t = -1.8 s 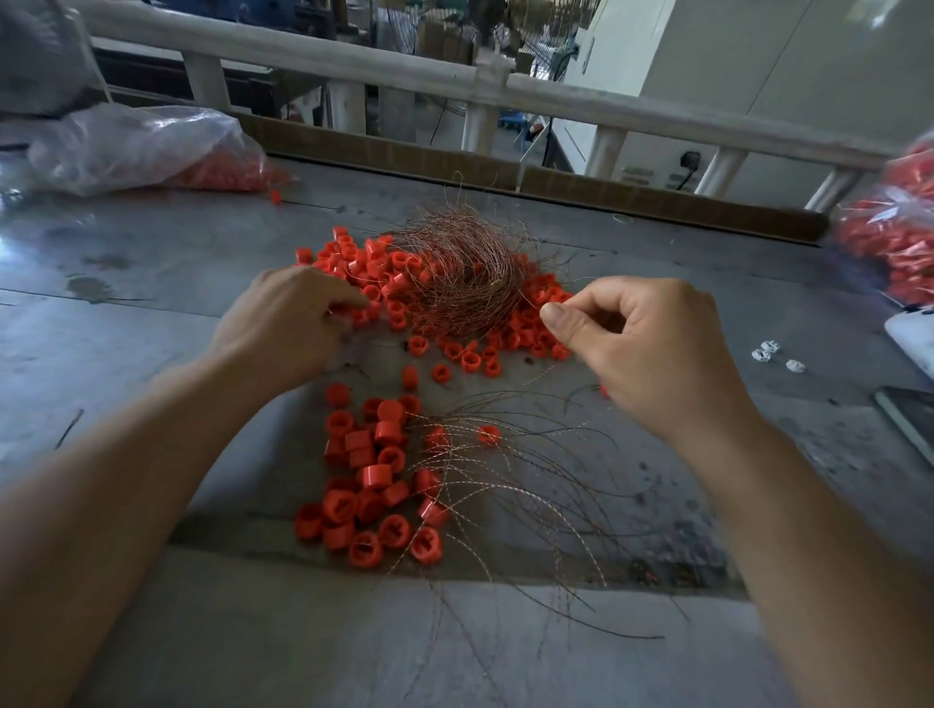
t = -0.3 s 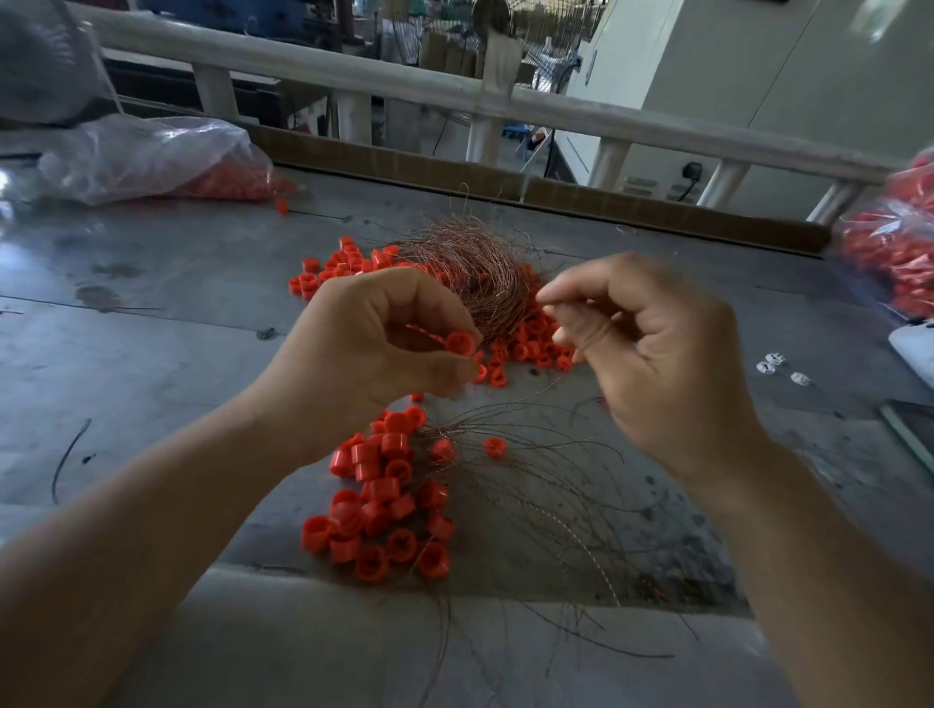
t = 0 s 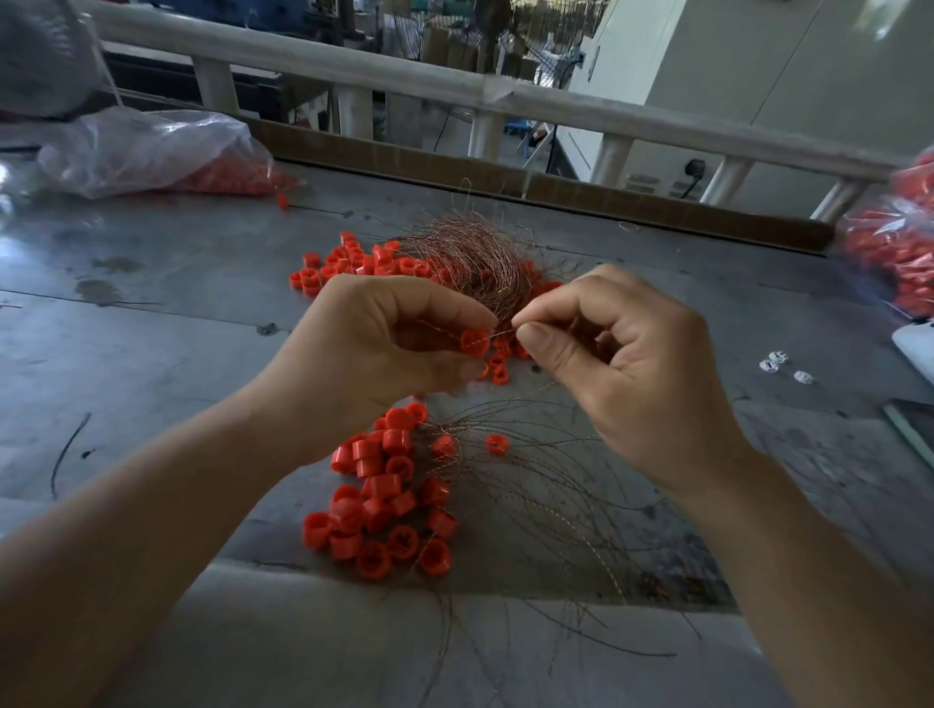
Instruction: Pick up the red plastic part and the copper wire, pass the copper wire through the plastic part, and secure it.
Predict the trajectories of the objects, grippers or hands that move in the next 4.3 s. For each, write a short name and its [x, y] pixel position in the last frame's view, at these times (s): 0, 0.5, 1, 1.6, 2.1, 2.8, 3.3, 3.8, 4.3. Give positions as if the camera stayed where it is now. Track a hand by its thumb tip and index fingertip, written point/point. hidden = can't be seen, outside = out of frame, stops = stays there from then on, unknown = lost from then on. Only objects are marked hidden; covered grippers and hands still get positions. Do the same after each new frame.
thin twisted copper wire: [501, 334] [509, 337] [510, 342] [513, 344] [511, 348] [535, 348] [524, 356] hidden hidden
small red plastic insert: hidden hidden hidden hidden hidden hidden hidden [544, 309] [506, 334]
left hand: [481, 381]/[503, 320] [481, 380]/[515, 330] [464, 367]/[518, 300] [467, 370]/[517, 300] [482, 373]/[519, 310] [472, 362]/[514, 327] [469, 358]/[510, 322] [464, 371]/[511, 339] [466, 365]/[497, 338]
right hand: [510, 326]/[504, 321] [508, 337]/[511, 341] [512, 334]/[519, 345] [513, 332]/[519, 347] [519, 341]/[507, 351] [589, 304]/[583, 312] [565, 347]/[564, 354] [548, 327]/[526, 299] [504, 354]/[491, 309]

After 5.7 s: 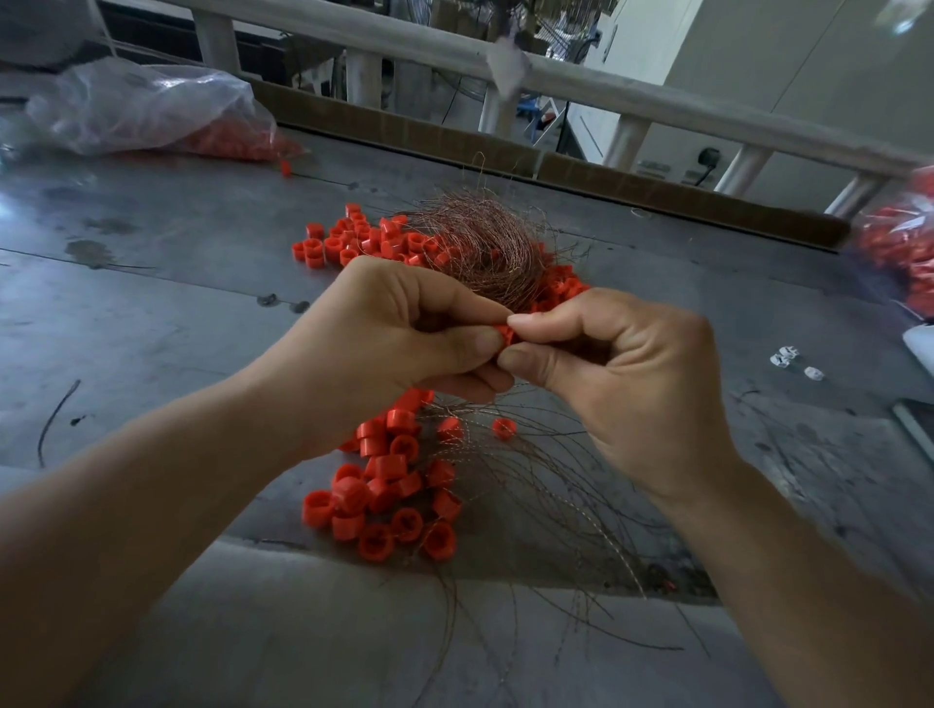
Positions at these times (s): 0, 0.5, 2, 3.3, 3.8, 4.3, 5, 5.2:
red plastic cap: [504, 334] [508, 336] [417, 300] [389, 436] stops
small red plastic insert: [511, 334] [517, 336] [420, 301] hidden hidden hidden hidden hidden
red plastic cap: hidden hidden hidden hidden [449, 330] [456, 326] [460, 320] [466, 312]
thin twisted copper wire: hidden hidden hidden hidden hidden hidden [539, 233] [524, 279]
left hand: [502, 356]/[534, 334] [516, 366]/[532, 312] [448, 284]/[484, 223] [374, 292]/[375, 283] [460, 344]/[471, 325] [469, 341]/[483, 323] [467, 337]/[495, 307] [494, 343]/[503, 296]
right hand: [490, 346]/[501, 289] [484, 349]/[478, 299] [513, 317]/[519, 329] [495, 364]/[515, 382] [549, 317]/[557, 334] [508, 290]/[489, 260] [564, 231]/[538, 202] [540, 270]/[531, 246]

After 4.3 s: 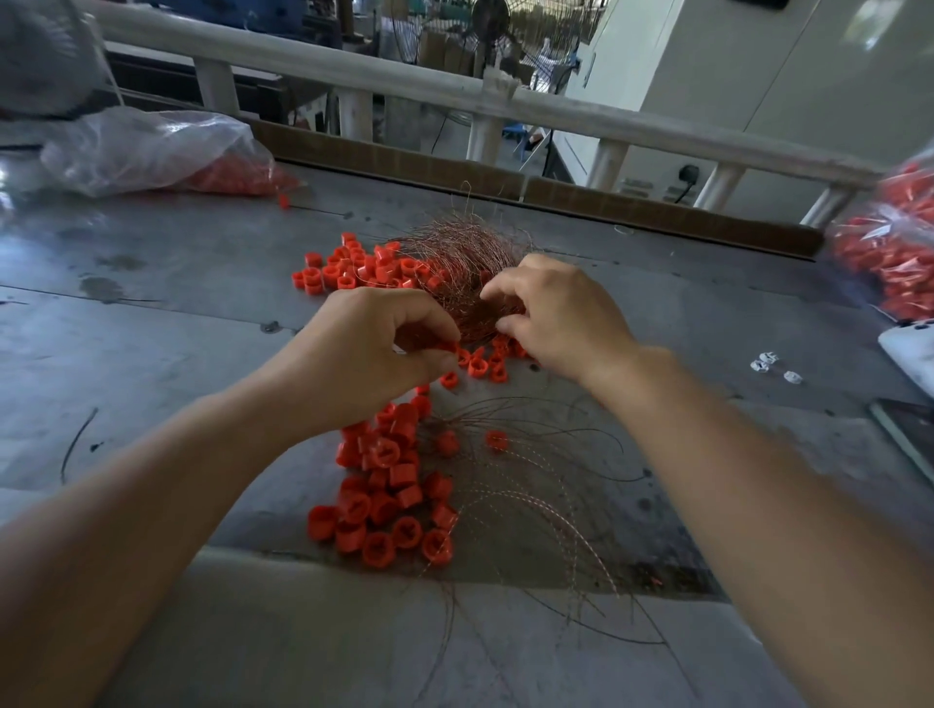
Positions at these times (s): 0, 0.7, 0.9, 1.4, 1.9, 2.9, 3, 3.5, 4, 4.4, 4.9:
red plastic cap: [447, 347] [450, 342] [454, 335] [460, 334] [466, 334] [470, 320] [473, 323] [482, 326] [479, 321] [496, 338] [480, 323]
thin twisted copper wire: hidden [518, 261] [506, 303] [480, 331] [508, 317] [498, 324] [497, 330] [503, 335] [512, 333] [518, 354] [530, 344]
left hand: [460, 361]/[471, 344] [458, 357]/[481, 329] [481, 363]/[488, 319] [483, 341]/[489, 344] [478, 367]/[492, 315] [463, 357]/[495, 304] [465, 360]/[499, 304] [461, 348]/[513, 290] [471, 366]/[506, 304] [477, 367]/[524, 335] [464, 350]/[503, 320]
right hand: [496, 311]/[477, 283] [541, 257]/[515, 234] [521, 295]/[511, 274] [479, 348]/[476, 322] [523, 308]/[522, 296] [501, 322]/[503, 321] [502, 325]/[501, 324] [499, 336]/[501, 338] [513, 333]/[522, 309] [491, 363]/[518, 331] [585, 329]/[574, 323]

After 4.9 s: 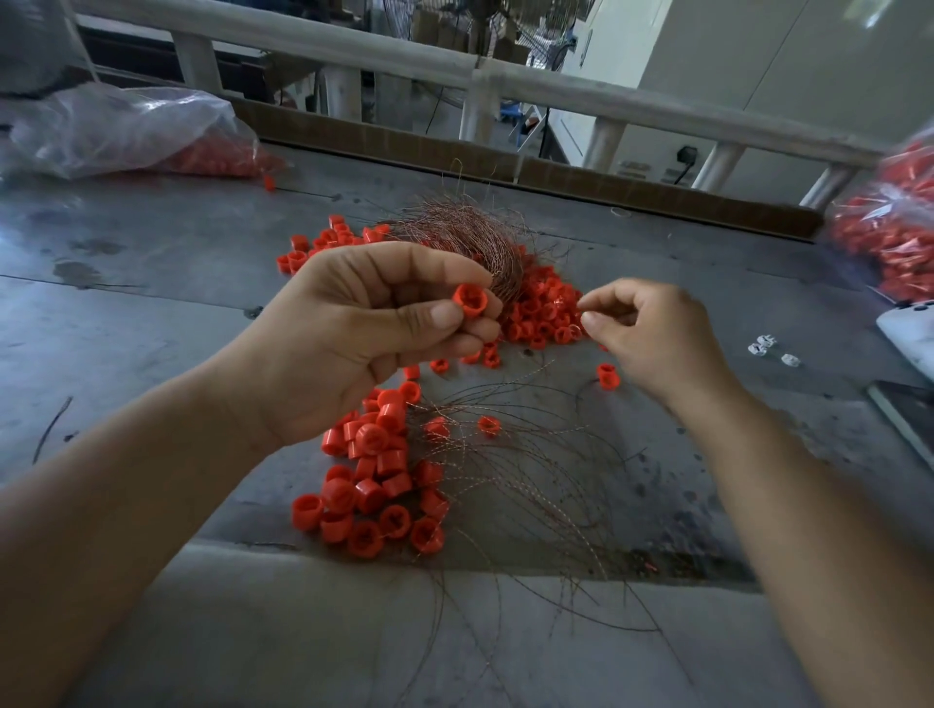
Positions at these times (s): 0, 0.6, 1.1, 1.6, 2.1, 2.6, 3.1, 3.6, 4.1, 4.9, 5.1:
red plastic cap: [470, 299] [472, 308] [471, 321] [473, 323] [469, 318] [463, 322] [469, 329] [472, 330] [478, 333] [492, 337] [488, 334]
small red plastic insert: hidden [578, 302] [521, 308] [522, 301] [503, 302] [474, 321] [479, 329] [481, 330] [486, 331] hidden hidden
left hand: [453, 328]/[495, 297] [468, 341]/[502, 296] [460, 343]/[502, 307] [464, 347]/[507, 308] [460, 343]/[488, 318] [465, 341]/[497, 301] [469, 352]/[501, 317] [471, 352]/[508, 325] [466, 357]/[507, 337] [509, 359]/[521, 235] [502, 359]/[517, 243]
right hand: [581, 310]/[570, 304] [571, 288]/[574, 291] [527, 306]/[509, 295] [528, 299]/[506, 304] [504, 310]/[487, 291] [460, 338]/[460, 299] [463, 341]/[462, 302] [466, 337]/[469, 291] [463, 345]/[472, 296] [457, 349]/[468, 346] [457, 343]/[463, 339]

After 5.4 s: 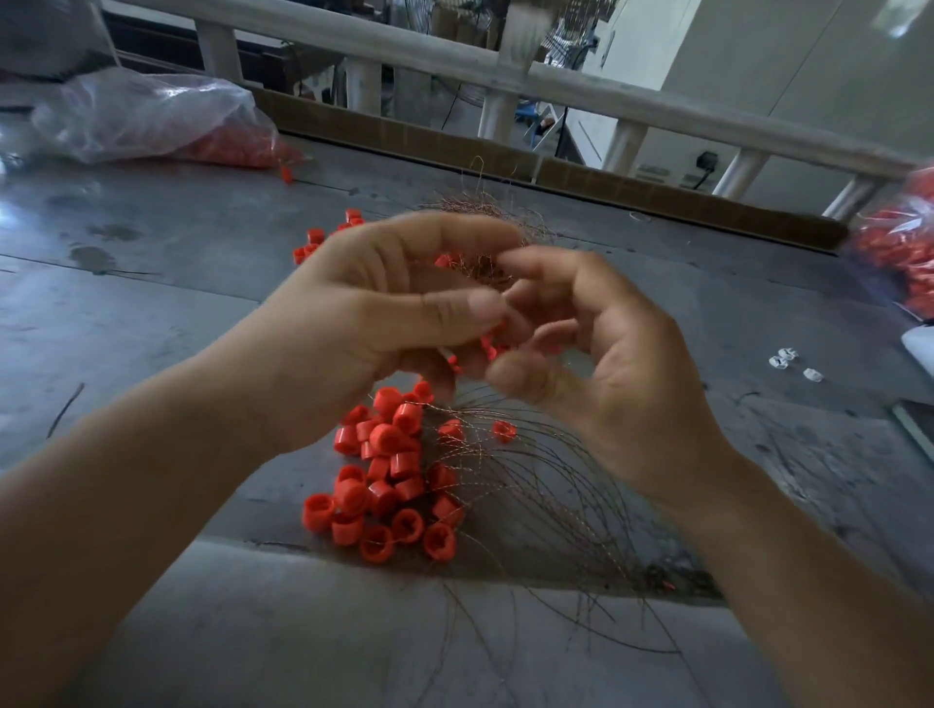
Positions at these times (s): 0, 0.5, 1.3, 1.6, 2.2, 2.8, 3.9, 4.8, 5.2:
red plastic cap: [490, 346] [435, 399] [378, 455] stops
red plastic cap: hidden hidden hidden hidden hidden hidden [460, 311] [476, 312] [486, 321]
left hand: [526, 348]/[542, 257] [444, 281]/[490, 235] [373, 291]/[390, 261] [385, 305]/[388, 289] [488, 354]/[519, 328] [496, 361]/[525, 334] [504, 332]/[508, 306] [490, 347]/[524, 274] [504, 355]/[516, 312]
right hand: [459, 369]/[484, 262] [520, 303]/[527, 308] [476, 381]/[505, 403] [499, 353]/[522, 379] [527, 326]/[522, 308] [498, 337]/[493, 276] [537, 296]/[523, 284] [541, 296]/[539, 290] [519, 316]/[518, 312]

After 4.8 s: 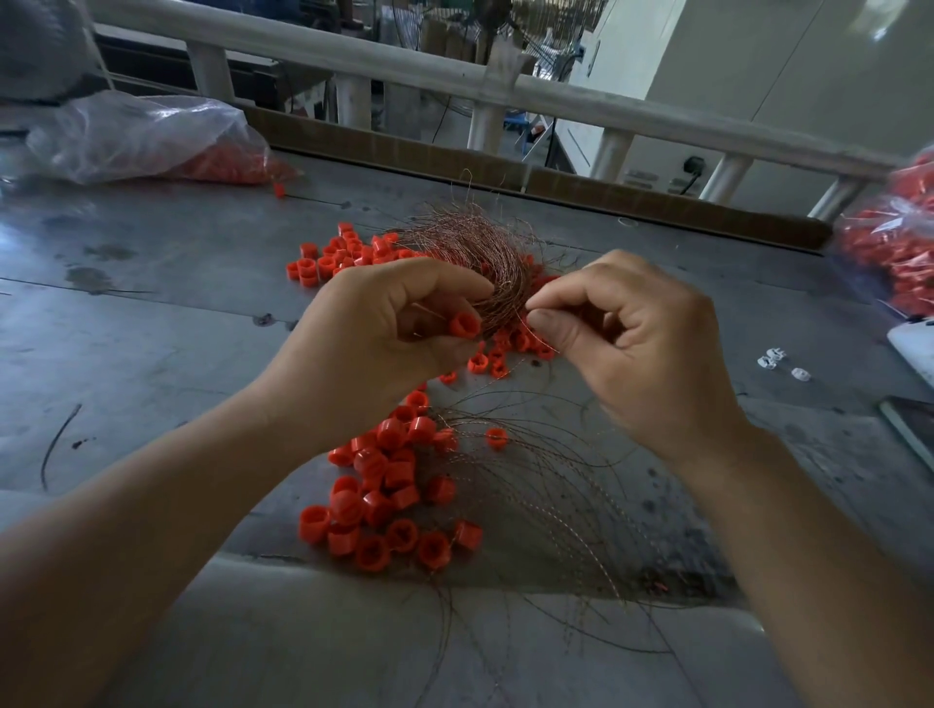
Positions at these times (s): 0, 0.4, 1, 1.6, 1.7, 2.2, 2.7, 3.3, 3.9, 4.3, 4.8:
red plastic cap: [464, 324] [473, 333] [472, 341] [489, 332] [488, 326] [501, 328] [497, 326] [493, 322] [486, 314] [485, 319] [482, 330]
thin twisted copper wire: [512, 320] [497, 330] [490, 347] [506, 336] [508, 335] [517, 336] [523, 343] [526, 341] [546, 346] [546, 344] hidden
small red plastic insert: hidden hidden hidden hidden hidden hidden hidden hidden hidden [588, 329] [560, 291]
left hand: [479, 357]/[509, 286] [491, 365]/[502, 324] [509, 379]/[488, 325] [503, 379]/[506, 325] [495, 371]/[503, 322] [481, 352]/[521, 307] [491, 365]/[526, 309] [468, 347]/[511, 317] [473, 347]/[514, 312] [471, 345]/[513, 313] [466, 354]/[514, 317]
right hand: [527, 306]/[525, 300] [506, 327]/[505, 323] [490, 340]/[486, 342] [501, 338]/[498, 347] [505, 332]/[502, 344] [499, 339]/[503, 348] [520, 342]/[501, 337] [496, 341]/[539, 319] [586, 340]/[581, 328] [592, 322]/[583, 327] [566, 306]/[543, 272]

